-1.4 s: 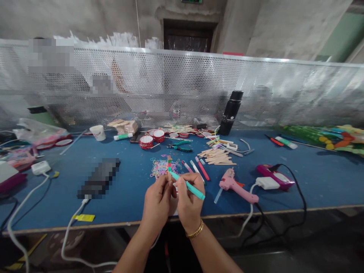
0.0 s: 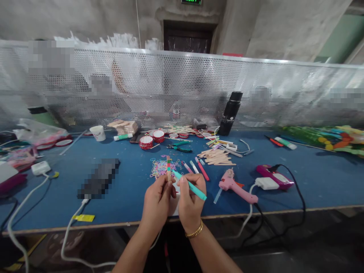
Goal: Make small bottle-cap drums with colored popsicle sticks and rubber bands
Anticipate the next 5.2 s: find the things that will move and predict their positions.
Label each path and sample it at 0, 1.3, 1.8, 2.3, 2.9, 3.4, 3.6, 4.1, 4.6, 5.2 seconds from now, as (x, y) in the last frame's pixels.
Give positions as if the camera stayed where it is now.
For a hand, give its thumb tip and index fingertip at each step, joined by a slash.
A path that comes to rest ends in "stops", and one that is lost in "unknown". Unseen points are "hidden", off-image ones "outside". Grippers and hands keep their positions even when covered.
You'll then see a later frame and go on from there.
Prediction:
left hand: (172, 181)/(176, 185) (173, 181)/(174, 189) stops

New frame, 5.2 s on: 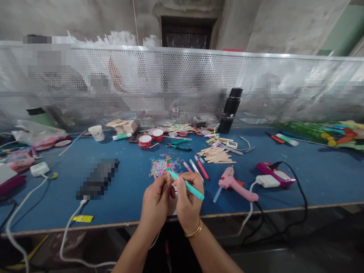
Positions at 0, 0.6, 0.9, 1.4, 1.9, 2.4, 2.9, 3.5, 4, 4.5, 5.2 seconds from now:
teal marker pen: (187, 184) (190, 185) (187, 185) (186, 185) (187, 186) (189, 185) (189, 181) (191, 178) (192, 177) (186, 174) (190, 172)
popsicle stick with colored stripes: (168, 171) (167, 171) (167, 171) (168, 171) (167, 171) (167, 171) (166, 171) (175, 167) (174, 168) (170, 166) (165, 163)
left hand: (172, 182)/(172, 190) (170, 181)/(173, 188) (171, 181)/(171, 191) (171, 181)/(171, 191) (171, 181)/(171, 191) (170, 181)/(173, 187) (170, 181)/(173, 187) (170, 183)/(175, 182) (164, 205)/(172, 198) (159, 178)/(161, 186) (170, 173)/(171, 185)
right hand: (181, 178)/(180, 181) (184, 177)/(182, 181) (181, 179)/(179, 182) (180, 178)/(179, 181) (182, 179)/(180, 183) (184, 177)/(182, 181) (182, 174)/(179, 169) (177, 171)/(183, 170) (177, 169)/(182, 168) (173, 167)/(177, 166) (187, 162)/(183, 161)

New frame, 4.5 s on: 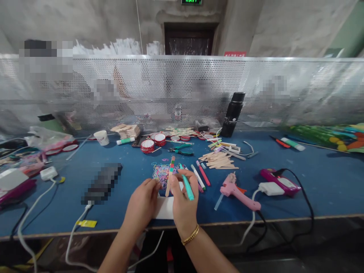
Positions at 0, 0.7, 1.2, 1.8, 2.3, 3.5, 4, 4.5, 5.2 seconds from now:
left hand: (160, 185)/(163, 193) (171, 181)/(172, 192) (172, 184)/(174, 187) (174, 185)/(175, 190) stops
right hand: (174, 175)/(178, 174) (188, 170)/(184, 168) (182, 175)/(182, 176) (183, 177)/(182, 184) (185, 176)/(184, 183) (181, 177)/(181, 183) (183, 177)/(182, 183) stops

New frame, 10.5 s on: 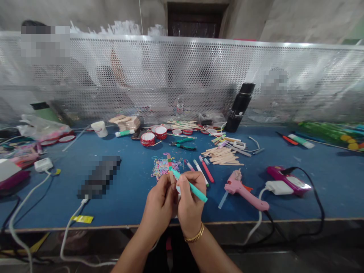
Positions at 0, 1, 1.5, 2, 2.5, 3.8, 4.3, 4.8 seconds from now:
teal marker pen: (189, 186) (192, 185) (189, 185) (192, 184) (193, 185) (194, 187) (195, 183) (198, 182)
right hand: (184, 176)/(182, 180) (187, 174)/(185, 180) (184, 175)/(182, 180) (187, 175)/(185, 180) (188, 175)/(186, 181) (188, 176)/(186, 181) (192, 173)/(188, 170) (196, 172)/(191, 171)

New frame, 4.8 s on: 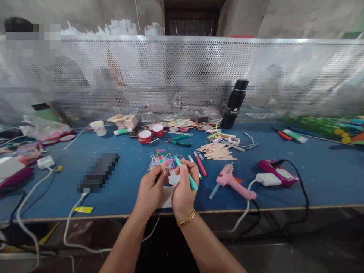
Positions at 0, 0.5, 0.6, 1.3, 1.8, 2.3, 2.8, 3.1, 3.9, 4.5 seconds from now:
teal marker pen: (187, 174) (185, 180) (183, 180) stops
left hand: (168, 170)/(167, 181) (168, 175)/(167, 187) (169, 175)/(167, 187) stops
right hand: (185, 165)/(181, 164) (178, 169)/(178, 177) (177, 170)/(177, 177) (174, 170)/(174, 176) (175, 170)/(175, 177) (178, 170)/(176, 177) (175, 171)/(174, 178) stops

